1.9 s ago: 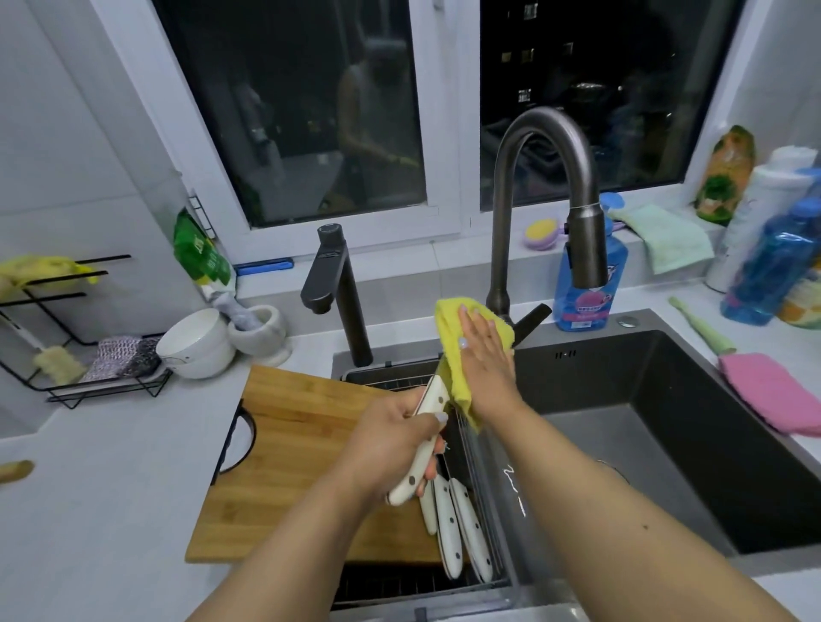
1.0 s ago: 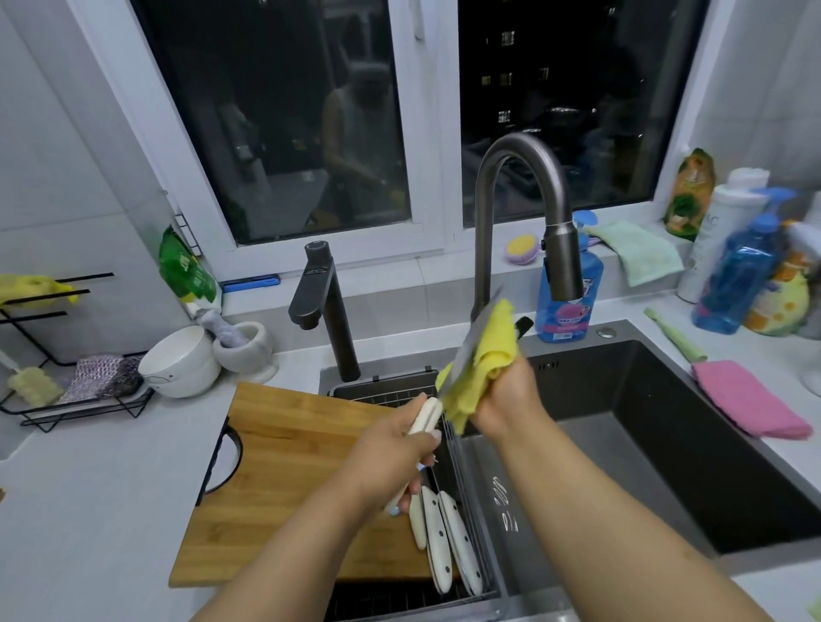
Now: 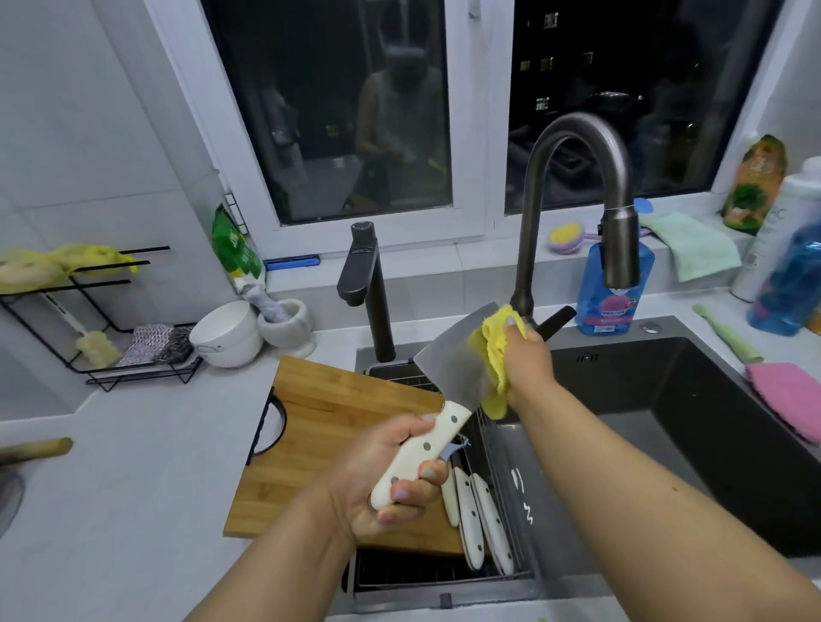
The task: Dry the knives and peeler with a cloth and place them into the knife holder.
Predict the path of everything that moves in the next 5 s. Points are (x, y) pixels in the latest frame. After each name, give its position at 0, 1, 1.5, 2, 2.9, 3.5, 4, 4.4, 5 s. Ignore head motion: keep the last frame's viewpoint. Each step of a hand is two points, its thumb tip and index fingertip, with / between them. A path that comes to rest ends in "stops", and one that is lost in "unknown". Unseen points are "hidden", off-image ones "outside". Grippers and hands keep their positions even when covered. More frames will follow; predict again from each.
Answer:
white-handled cleaver: (452, 400) (273, 423) (240, 440) outside hidden hidden hidden hidden hidden
yellow cloth: (498, 357) (364, 474) stops
left hand: (435, 421)/(438, 459) (302, 425)/(310, 455) (235, 406)/(275, 478) outside unknown
right hand: (504, 317)/(502, 327) (308, 430)/(300, 380) (260, 438)/(218, 413) outside unknown

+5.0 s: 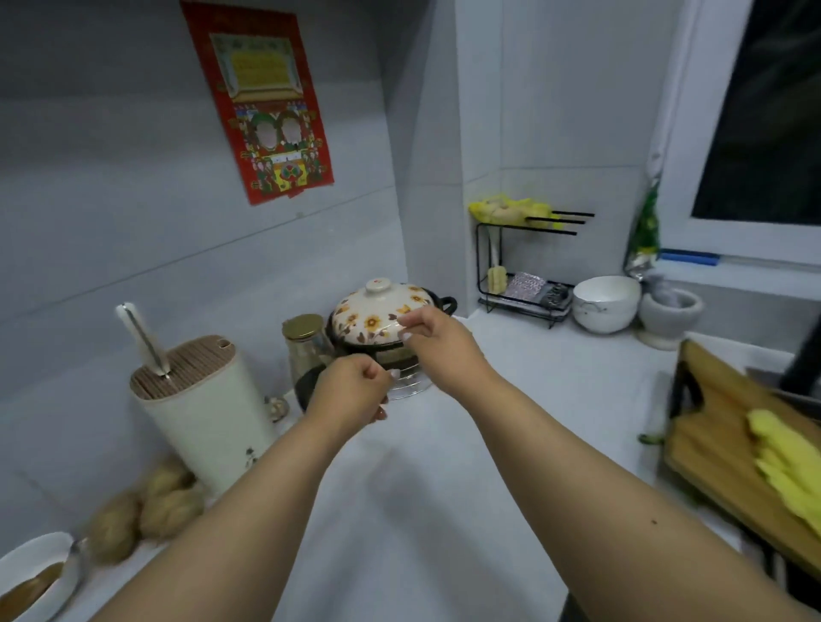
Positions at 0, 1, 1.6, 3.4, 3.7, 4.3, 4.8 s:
yellow cloth: (788, 468) (814, 485) outside outside outside outside outside
left hand: (394, 367)/(386, 388) (815, 447)/(735, 410) outside outside outside outside outside
right hand: (407, 332)/(396, 321) outside outside outside outside outside outside

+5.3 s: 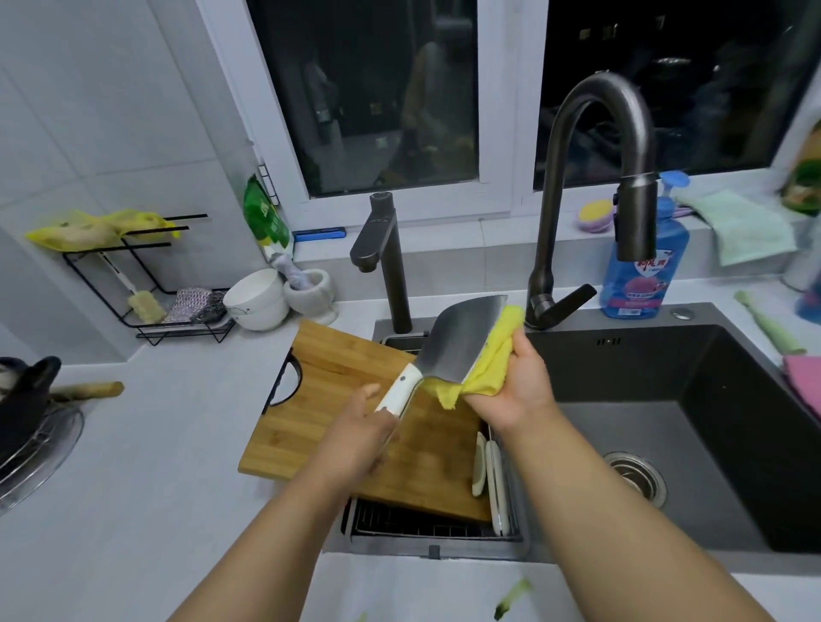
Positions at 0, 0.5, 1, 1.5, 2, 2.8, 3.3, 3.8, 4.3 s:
white-handled cleaver with curved blade: (439, 357) (426, 394) (415, 389) (408, 357) (370, 361) (109, 445) outside hidden hidden
yellow cloth: (488, 362) (438, 327) (443, 336) (480, 348) (404, 390) (332, 425) stops
left hand: (390, 412)/(385, 390) (415, 395)/(423, 423) (403, 393)/(414, 425) (381, 382)/(417, 415) (345, 371)/(388, 434) (215, 438)/(208, 466) outside unknown
right hand: (509, 319)/(466, 314) (424, 348)/(421, 311) (426, 352)/(418, 321) (516, 318)/(472, 317) (408, 347)/(369, 364) (259, 402)/(254, 372) outside outside unknown

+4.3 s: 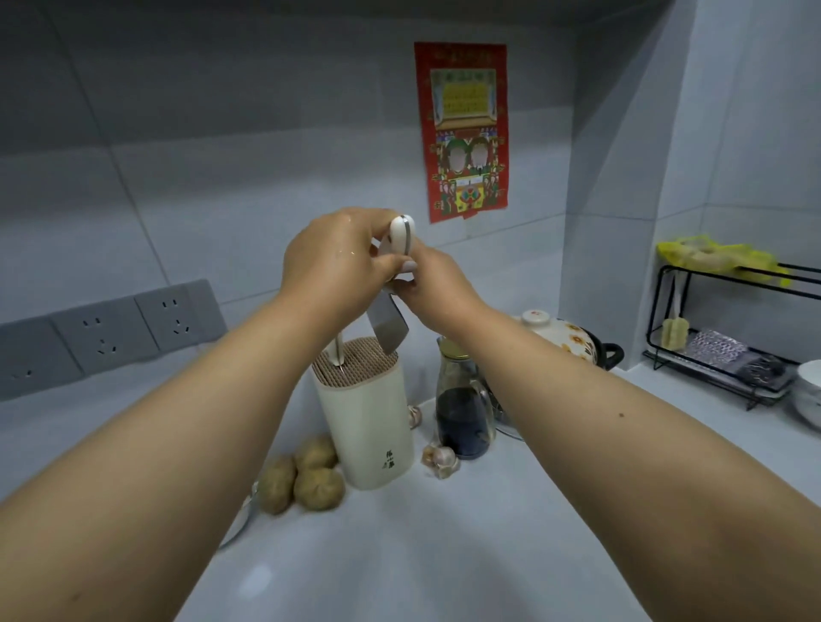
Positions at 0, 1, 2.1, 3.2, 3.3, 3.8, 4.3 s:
white-handled cleaver with curved blade: (393, 285) (383, 314) hidden hidden hidden hidden hidden
left hand: (414, 255)/(404, 245) (393, 288)/(377, 267) (382, 321)/(371, 302) outside outside outside outside
right hand: (391, 274)/(375, 239) (391, 310)/(384, 301) (416, 349)/(410, 335) outside outside outside unknown

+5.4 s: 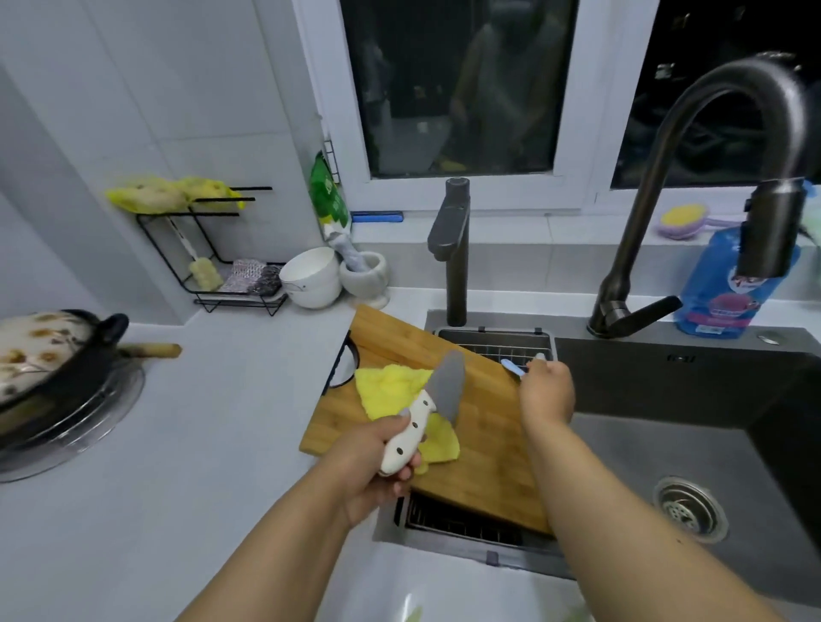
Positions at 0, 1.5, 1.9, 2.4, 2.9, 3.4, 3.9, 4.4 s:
white-handled chef's knife: (427, 408) (441, 382) (459, 366) (483, 396) (449, 381) (446, 400) (422, 414) (423, 409)
yellow cloth: (400, 408) (471, 344) (525, 385) (543, 360) (521, 351) (441, 362) (471, 378) (452, 357)
left hand: (410, 415)/(428, 440) (431, 389)/(441, 415) (432, 382)/(442, 390) (467, 414)/(459, 415) (426, 398)/(449, 387) (433, 411)/(452, 397) (402, 433)/(408, 439) (401, 432)/(419, 412)
right hand: (542, 357)/(527, 369) (466, 348)/(482, 324) (548, 368)/(543, 369) (553, 349)/(539, 351) (536, 336)/(518, 325) (455, 357)/(448, 340) (489, 349)/(481, 357) (456, 354)/(463, 348)

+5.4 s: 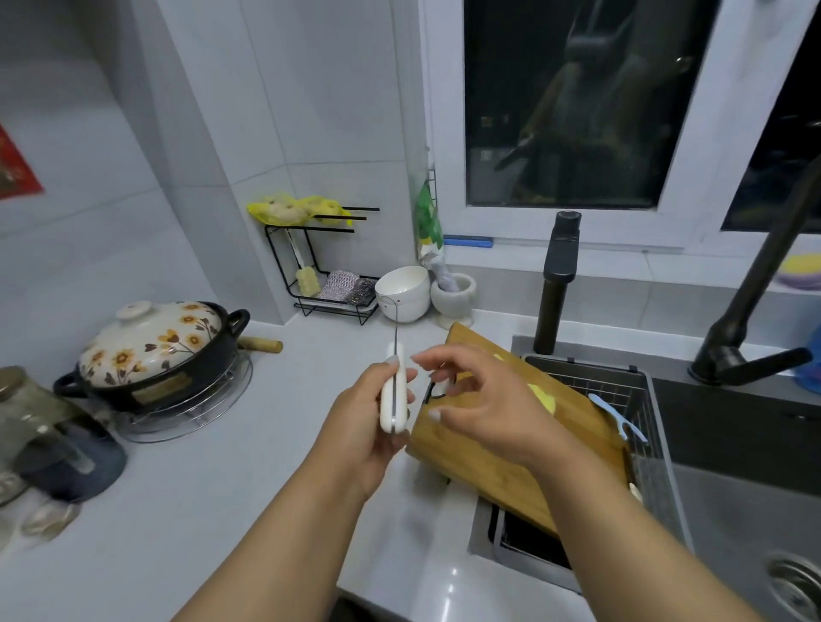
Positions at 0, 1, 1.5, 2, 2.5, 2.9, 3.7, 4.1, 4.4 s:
white-handled chef's knife: (395, 372) outside outside outside outside outside outside hidden hidden
left hand: (400, 360)/(423, 375) outside outside outside outside outside (37, 443)/(67, 429) (306, 389)/(322, 386) (420, 388)/(429, 381)
right hand: (429, 410)/(410, 359) outside outside outside outside outside (20, 387)/(48, 387) (337, 343)/(343, 359) (476, 354)/(475, 374)

